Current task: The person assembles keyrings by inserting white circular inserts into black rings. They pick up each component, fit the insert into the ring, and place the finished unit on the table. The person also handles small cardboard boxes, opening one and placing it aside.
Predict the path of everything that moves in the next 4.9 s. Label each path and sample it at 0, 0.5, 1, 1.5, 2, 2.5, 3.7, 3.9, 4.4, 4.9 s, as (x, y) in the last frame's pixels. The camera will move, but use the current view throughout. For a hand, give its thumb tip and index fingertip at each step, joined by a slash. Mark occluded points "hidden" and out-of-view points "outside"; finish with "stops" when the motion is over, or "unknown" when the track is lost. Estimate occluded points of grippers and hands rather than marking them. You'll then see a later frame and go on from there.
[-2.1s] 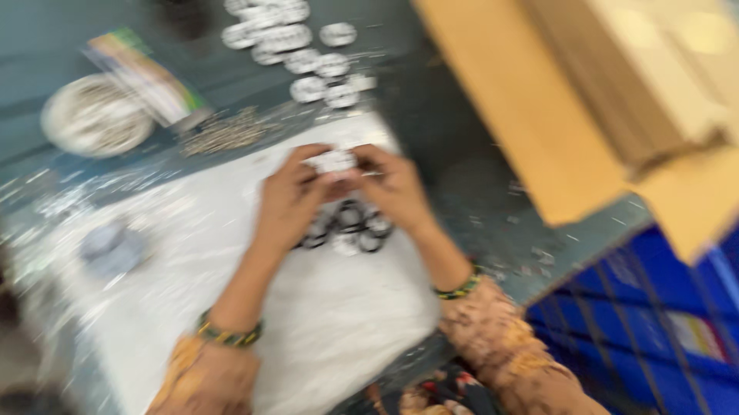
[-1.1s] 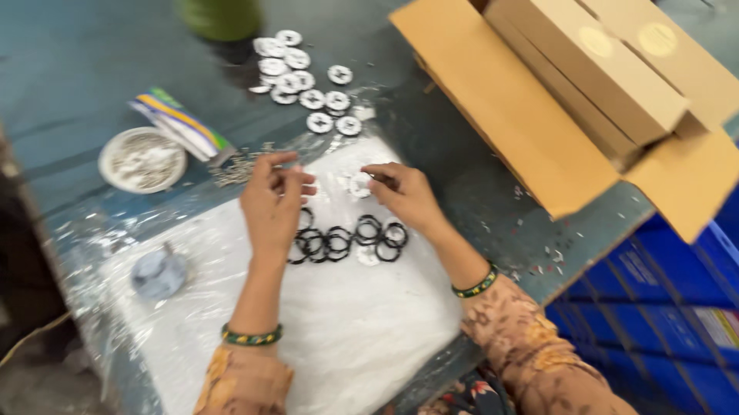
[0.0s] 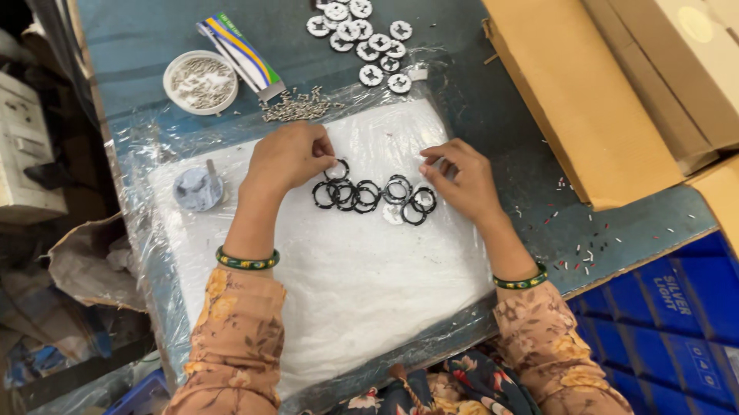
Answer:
black plastic ring: (336, 169) (343, 157) (349, 155) (348, 155) (348, 152) (345, 153) (349, 162) stops
small long cardboard box: (681, 52) (681, 52) (683, 42) (665, 32) (718, 14) outside (442, 157) (446, 173) (470, 189) (454, 210)
left hand: (331, 164)/(323, 156) (334, 153)/(324, 148) (339, 152)/(329, 145) (339, 153)/(329, 147) (340, 150)/(330, 145) (336, 150)/(330, 146) (415, 163)/(410, 131) (418, 170)/(423, 140) (471, 221)/(442, 144) (459, 242)/(452, 174)
right hand: (425, 167)/(425, 153) (425, 167)/(425, 155) (706, 130)/outside (661, 126)/(727, 96) (719, 102)/outside (710, 98)/outside (499, 172)/(482, 153) (490, 178)/(476, 162) (485, 215)/(481, 191) (471, 225)/(461, 213)

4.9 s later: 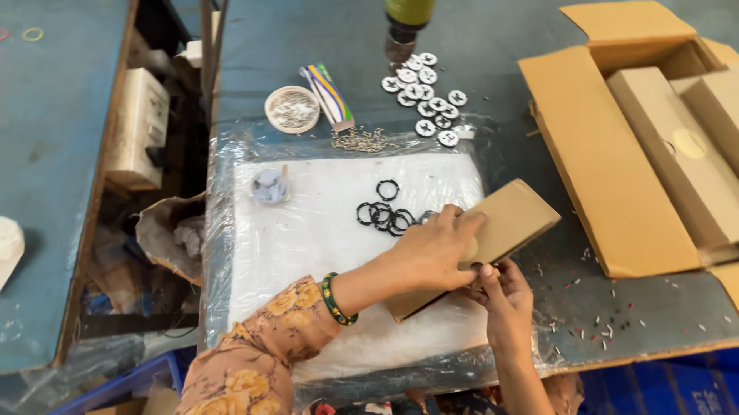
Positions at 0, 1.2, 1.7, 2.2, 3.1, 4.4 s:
small long cardboard box: (473, 248) (455, 251) (451, 257) (450, 266) (452, 301) (452, 301)
left hand: (473, 276)/(476, 214) (468, 262)/(459, 208) (462, 253)/(460, 213) (465, 262)/(475, 230) (514, 214)/(516, 191) (520, 174)/(527, 163)
right hand: (489, 267)/(482, 256) (474, 271)/(472, 245) (476, 278)/(474, 251) (533, 300)/(531, 273) (658, 247)/(683, 210) (515, 346)/(502, 312)

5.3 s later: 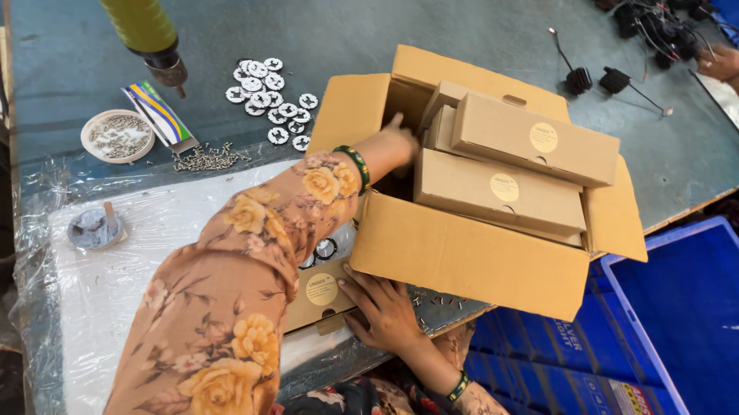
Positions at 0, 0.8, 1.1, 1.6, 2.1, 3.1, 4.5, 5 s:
small long cardboard box: (321, 296) (321, 296) (321, 296) (321, 296) (321, 296) (321, 296) (325, 301) (361, 325)
round black lens housing: hidden (412, 129) (400, 123) (358, 72) hidden hidden hidden hidden
left hand: (392, 160)/(394, 154) (411, 130)/(420, 120) (391, 118)/(404, 115) (355, 93)/(357, 64) (274, 32)/(277, 33) unknown
right hand: (347, 316)/(343, 279) (348, 311)/(346, 275) (349, 312)/(344, 275) (348, 311)/(345, 276) (348, 310)/(345, 277) (353, 310)/(348, 274) (348, 325)/(339, 275) (389, 358)/(391, 296)

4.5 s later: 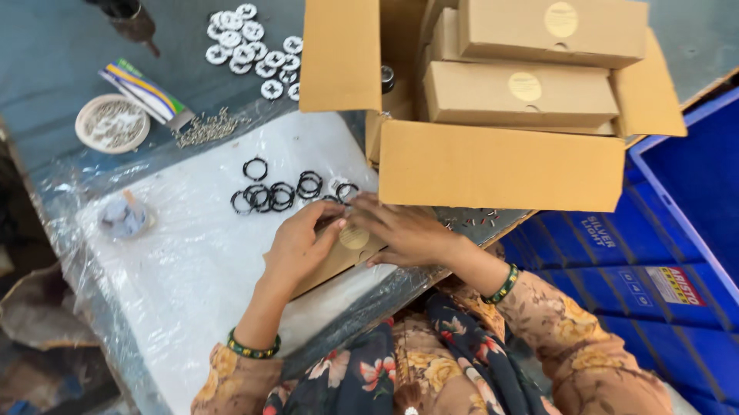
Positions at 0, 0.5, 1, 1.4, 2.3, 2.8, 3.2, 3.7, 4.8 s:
small long cardboard box: (344, 246) (383, 259) (540, 64) (496, 18) stops
large open cardboard carton: (497, 92) (497, 92) (497, 92) (472, 99) (297, 66) stops
black plastic ring: (308, 183) (308, 183) (308, 183) (308, 183) (308, 183) (308, 183) (308, 183) (286, 171) (286, 165)
white circular insert: (294, 202) (294, 202) (294, 202) (294, 202) (294, 202) (294, 202) (294, 202) (294, 202) (290, 183)
left hand: (342, 223)/(340, 209) (221, 186)/(232, 175) (242, 193)/(253, 183) (239, 204)/(250, 195) (232, 177)/(241, 176) (243, 180)/(250, 180) (233, 170)/(240, 169) (258, 172)/(255, 165) (265, 170)/(251, 156)
right hand: (372, 264)/(353, 216) (418, 285)/(409, 224) (506, 132)/(516, 84) (400, 163)/(424, 133) (439, 324)/(425, 309) (412, 262)/(401, 258) (327, 338)/(314, 336) (283, 141)/(278, 139) (282, 191)/(278, 172)

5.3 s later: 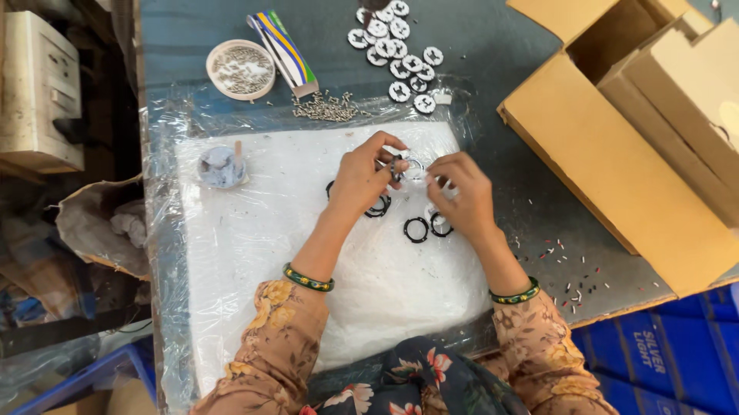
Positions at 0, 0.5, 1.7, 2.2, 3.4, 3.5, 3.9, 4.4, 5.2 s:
black plastic ring: (397, 168) (405, 157) (411, 152) (411, 150) hidden hidden (380, 162) (381, 140) (395, 145)
white circular insert: (418, 174) (409, 152) (422, 148) (417, 147) (426, 149) (418, 155) (411, 146) (405, 139) (422, 133)
left hand: (404, 165)/(401, 155) (401, 151)/(402, 142) (408, 160)/(410, 136) (409, 164)/(410, 133) (387, 153)/(400, 136) (387, 154)/(398, 138) (381, 163)/(391, 138) (369, 144)/(389, 121) (377, 140)/(395, 120)
right hand: (429, 178)/(431, 175) (418, 158)/(422, 160) (416, 163)/(424, 136) (414, 163)/(418, 138) (446, 152)/(444, 144) (445, 150)/(442, 145) (429, 148)/(423, 148) (424, 145)/(420, 136) (418, 149)/(425, 129)

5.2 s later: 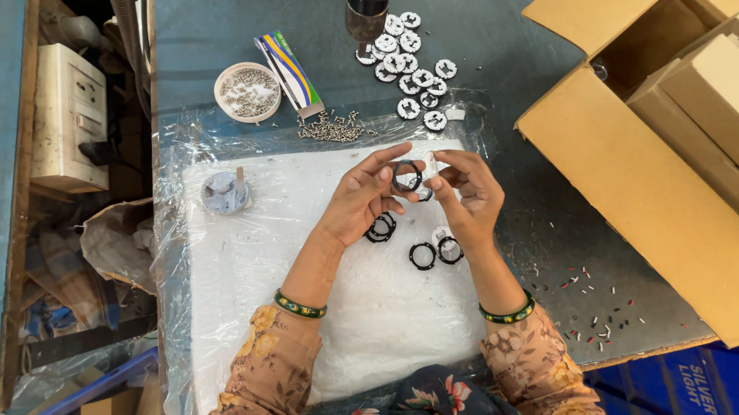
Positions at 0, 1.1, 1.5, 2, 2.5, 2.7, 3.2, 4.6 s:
black plastic ring: (406, 176) (409, 175) (417, 181) (419, 183) (413, 183) (409, 180) (414, 185) (439, 173)
white circular insert: (434, 165) (420, 176) (421, 181) (420, 183) (413, 182) (409, 180) (414, 184) (438, 172)
left hand: (387, 170)/(406, 147) (391, 171)/(412, 152) (396, 177)/(418, 161) (398, 181)/(419, 165) (410, 180)/(421, 167) (407, 180)/(418, 166) (407, 185)/(422, 171) (425, 190)/(423, 177)
right hand: (431, 179)/(438, 157) (407, 190)/(424, 154) (406, 197)/(425, 162) (402, 200)/(424, 164) (408, 190)/(418, 167) (418, 188)/(424, 164) (418, 180)/(425, 181) (456, 170)/(457, 173)

